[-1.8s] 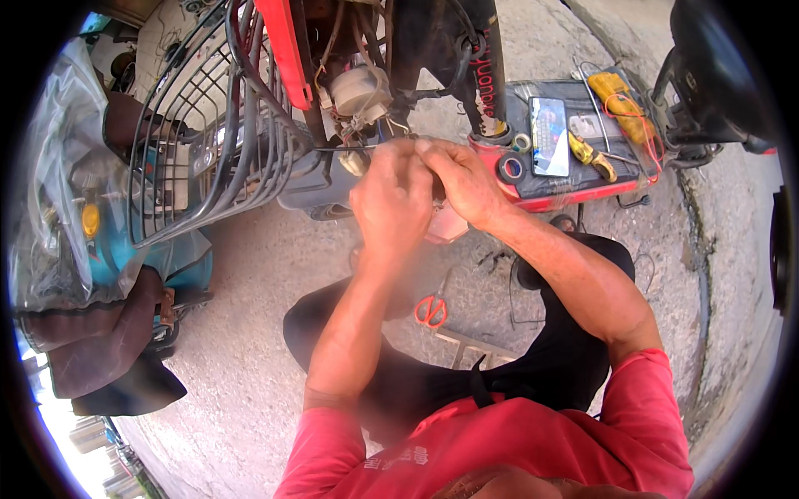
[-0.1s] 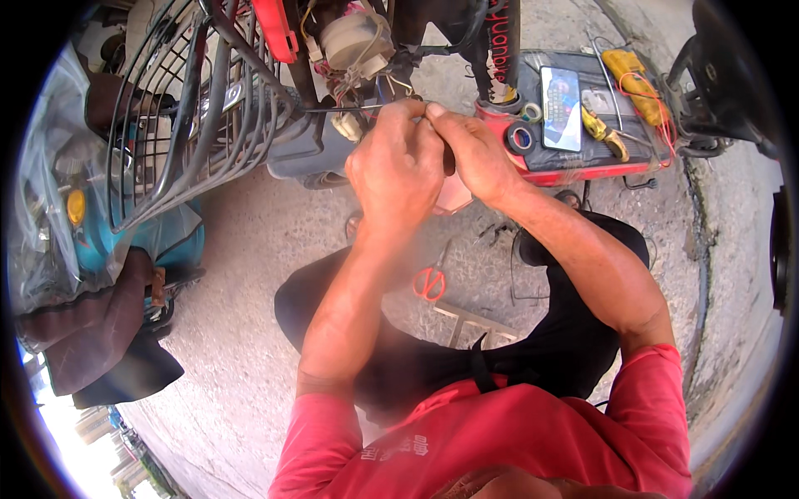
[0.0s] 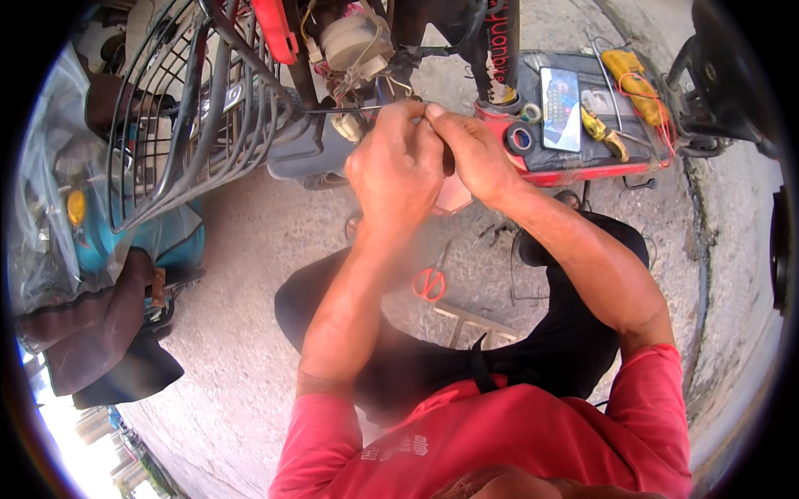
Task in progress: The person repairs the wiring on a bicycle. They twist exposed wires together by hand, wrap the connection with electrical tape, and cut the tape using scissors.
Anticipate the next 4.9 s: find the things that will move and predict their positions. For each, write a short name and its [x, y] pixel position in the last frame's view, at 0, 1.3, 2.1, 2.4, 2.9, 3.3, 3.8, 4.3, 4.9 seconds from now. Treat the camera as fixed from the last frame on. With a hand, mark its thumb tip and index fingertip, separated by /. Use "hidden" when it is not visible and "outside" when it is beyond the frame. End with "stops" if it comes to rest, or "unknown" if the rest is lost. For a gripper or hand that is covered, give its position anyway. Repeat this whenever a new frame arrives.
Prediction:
left hand: [422, 123]/[415, 109] [411, 134]/[408, 123] [404, 140]/[395, 125] [386, 136]/[374, 114] [393, 134]/[385, 117] [392, 138]/[386, 119] [398, 138]/[385, 113] [399, 135]/[388, 105] [385, 131]/[379, 111]
right hand: [433, 106]/[411, 145] [421, 117]/[413, 148] [421, 113]/[415, 115] [410, 115]/[407, 106] [423, 98]/[408, 100] [405, 95]/[401, 101] [406, 101]/[405, 103] [405, 106]/[404, 102] [389, 119]/[395, 97]

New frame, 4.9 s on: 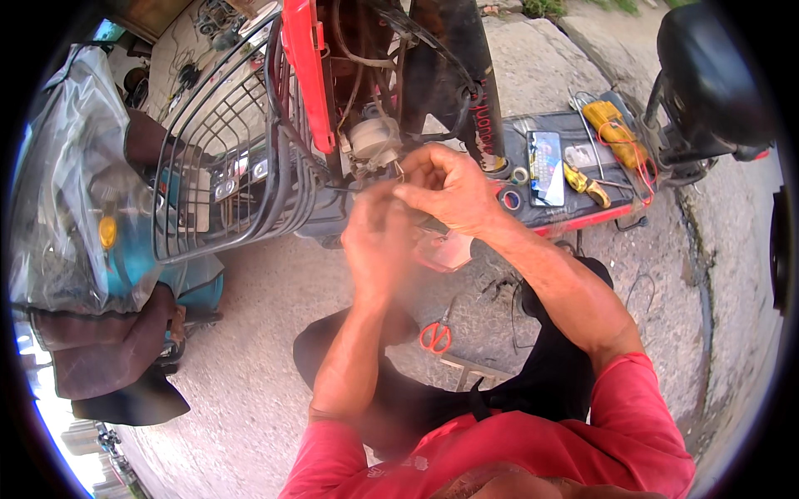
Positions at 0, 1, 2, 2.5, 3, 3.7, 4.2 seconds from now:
left hand: [396, 202]/[391, 185] [395, 207]/[390, 184] [408, 215]/[395, 178] [406, 212]/[395, 179] [405, 209]/[394, 186] [419, 213]/[403, 187] [426, 216]/[410, 185]
right hand: [399, 192]/[403, 173] [402, 190]/[405, 176] [412, 187]/[412, 177] [408, 171]/[408, 182] [409, 170]/[411, 182] [415, 174]/[415, 171] [412, 177]/[412, 178]

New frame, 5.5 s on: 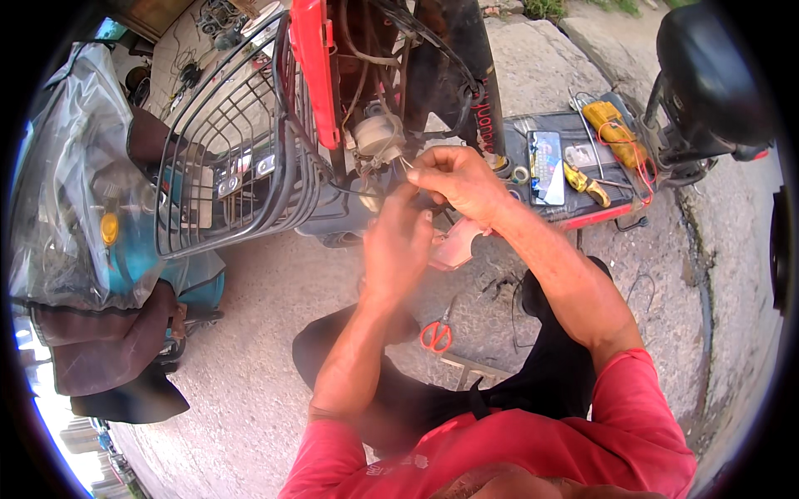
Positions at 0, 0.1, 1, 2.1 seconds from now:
bunch of thin electrical wires: [406, 168] [405, 168] [405, 168] [408, 187]
right hand: [408, 176]/[412, 180] [409, 175]/[413, 180] [408, 176]/[411, 179] [466, 180]/[456, 184]

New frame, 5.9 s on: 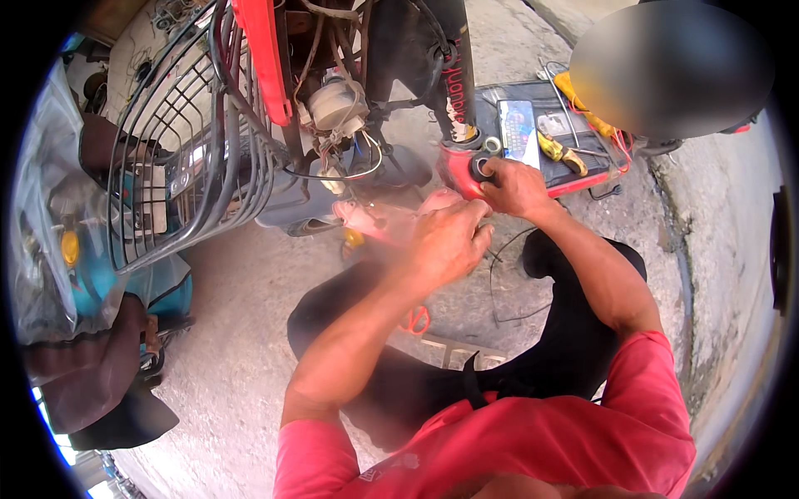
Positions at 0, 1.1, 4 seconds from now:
black electrical tape roll: [481, 168] [454, 206] hidden
left hand: [484, 228]/[481, 211] [451, 220]/[437, 200] [345, 180]/[349, 167]
right hand: [481, 188]/[491, 176] [478, 203]/[480, 202] [389, 151]/[386, 151]

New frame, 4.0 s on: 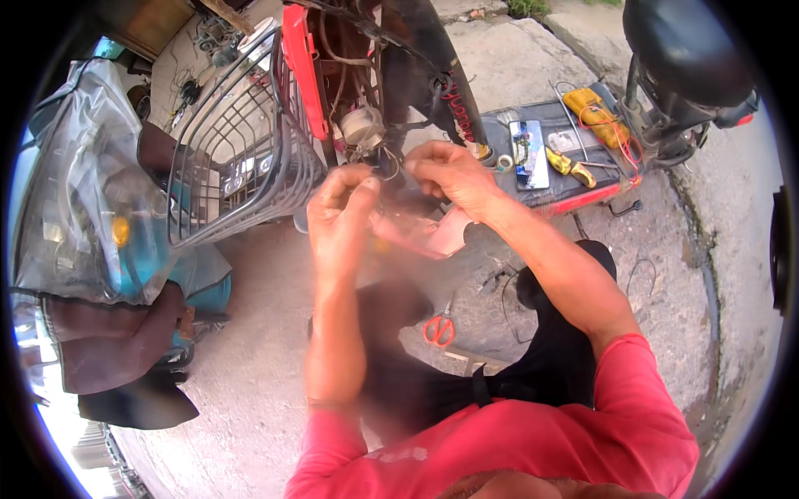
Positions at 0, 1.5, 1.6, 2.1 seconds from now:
right hand: [407, 165]/[406, 166] [385, 172]/[386, 166] stops

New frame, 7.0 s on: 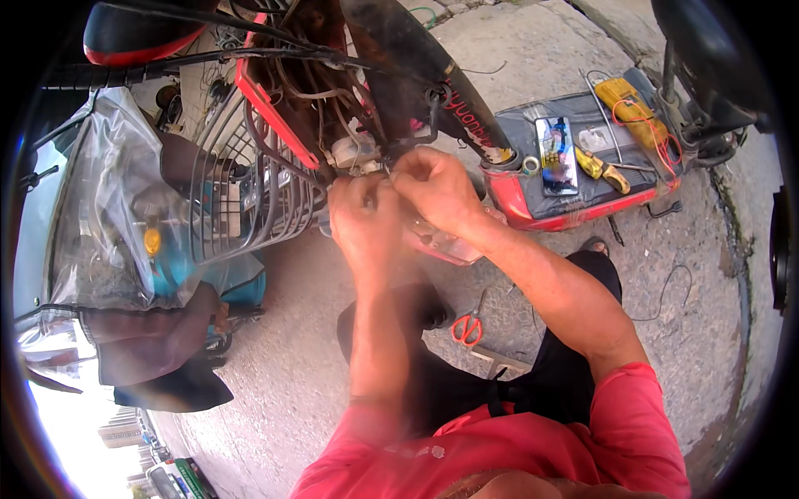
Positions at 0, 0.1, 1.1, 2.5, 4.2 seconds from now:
bunch of thin electrical wires: [386, 170] [386, 170] [387, 171] [392, 186] [391, 177]
left hand: [381, 186]/[375, 180] [381, 187]/[376, 180] [388, 192]/[382, 182] [384, 208]/[367, 189] unknown

